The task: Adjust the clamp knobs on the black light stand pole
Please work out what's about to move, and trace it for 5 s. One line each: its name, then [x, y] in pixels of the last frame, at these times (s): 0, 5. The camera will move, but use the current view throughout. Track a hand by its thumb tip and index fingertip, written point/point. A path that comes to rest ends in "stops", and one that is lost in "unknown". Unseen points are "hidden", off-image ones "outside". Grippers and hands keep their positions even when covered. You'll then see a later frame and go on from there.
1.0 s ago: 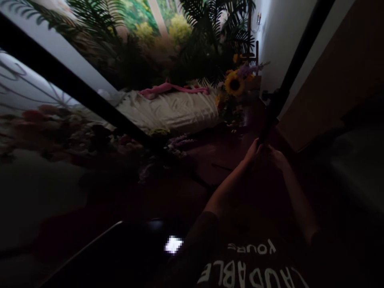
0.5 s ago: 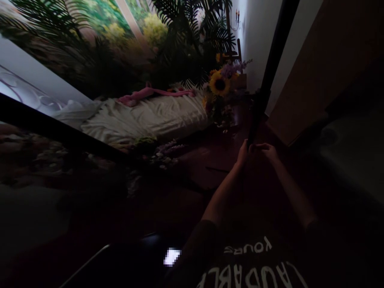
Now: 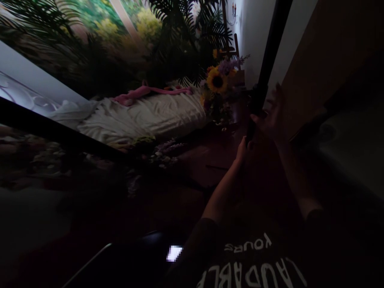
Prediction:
black light stand pole: [81, 142] [65, 147]
left hand: [251, 141]/[251, 139] [178, 169]/[177, 165]
right hand: [255, 115]/[272, 88] [179, 177]/[177, 169]

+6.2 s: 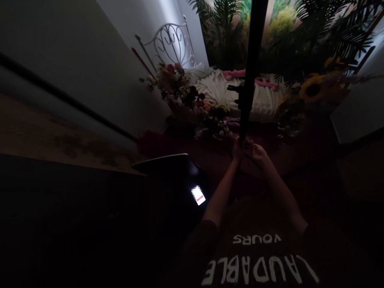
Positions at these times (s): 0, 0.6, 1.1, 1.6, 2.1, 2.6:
left hand: [244, 140]/[242, 137] [249, 158]/[248, 157] [316, 163]/[314, 155] [321, 164]/[318, 159] [318, 166]/[317, 157] [320, 164]/[319, 160]
right hand: [250, 142]/[250, 143] [283, 177]/[284, 173] [328, 168]/[321, 170] [327, 171]/[325, 172] [310, 153]/[312, 159] [352, 124]/[341, 131]

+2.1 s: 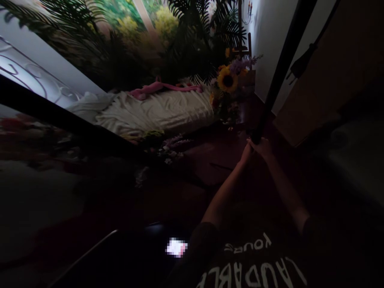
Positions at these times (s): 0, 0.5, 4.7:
black light stand pole: [273, 91] [274, 89] [252, 122]
black light stand pole: [87, 131] [87, 131] [96, 123]
left hand: [259, 147]/[256, 138] [258, 144]/[256, 141] [183, 165]/[180, 160]
right hand: [247, 140]/[252, 143] [254, 106]/[253, 114] [100, 144]/[60, 122]

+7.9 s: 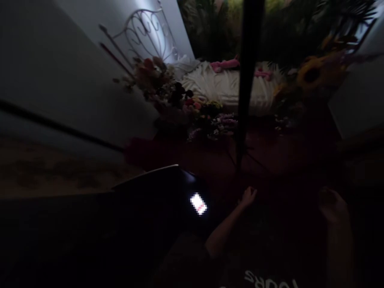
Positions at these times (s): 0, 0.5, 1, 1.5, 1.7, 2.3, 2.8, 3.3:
left hand: [256, 191]/[255, 190] [334, 160]/[333, 152] [331, 160]/[331, 154] [332, 159]/[332, 154] [334, 159]/[333, 154] [332, 159]/[329, 151] [333, 159]/[331, 148] [329, 160]/[327, 153]
right hand: [326, 192]/[327, 187] [354, 179]/[344, 177] [340, 166]/[334, 167] [355, 167]/[348, 165] outside [373, 116]/outside [335, 145]/[347, 133] [343, 172]/[358, 164]

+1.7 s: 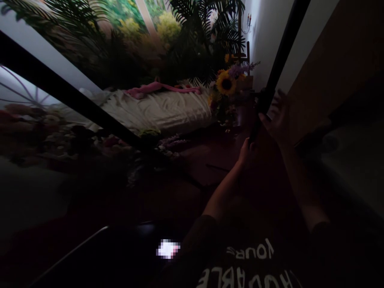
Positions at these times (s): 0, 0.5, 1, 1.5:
black light stand pole: [269, 90] [269, 89] [266, 96] [265, 97]
right hand: [259, 116]/[273, 95] [248, 110]/[253, 94] [246, 133]/[247, 123] [260, 150]/[267, 139]

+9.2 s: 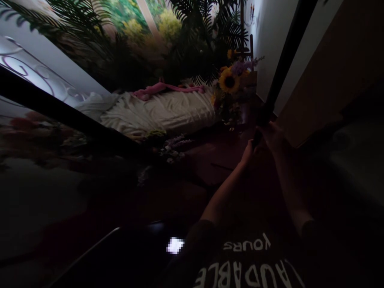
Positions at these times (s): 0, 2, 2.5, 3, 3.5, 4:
black light stand pole: [274, 93] [271, 102] stops
black light stand pole: [90, 128] [90, 128] [90, 128] [108, 141] [107, 139] [94, 143]
left hand: [258, 146]/[255, 141] [242, 164]/[240, 164] [165, 179]/[168, 175] [178, 165]/[181, 164] [180, 164]/[184, 163] [180, 166]/[184, 163]
right hand: [258, 128]/[260, 125] [260, 158]/[258, 156] [233, 171]/[230, 170] [197, 165]/[198, 170] [190, 163]/[195, 164] [189, 170]/[195, 169]

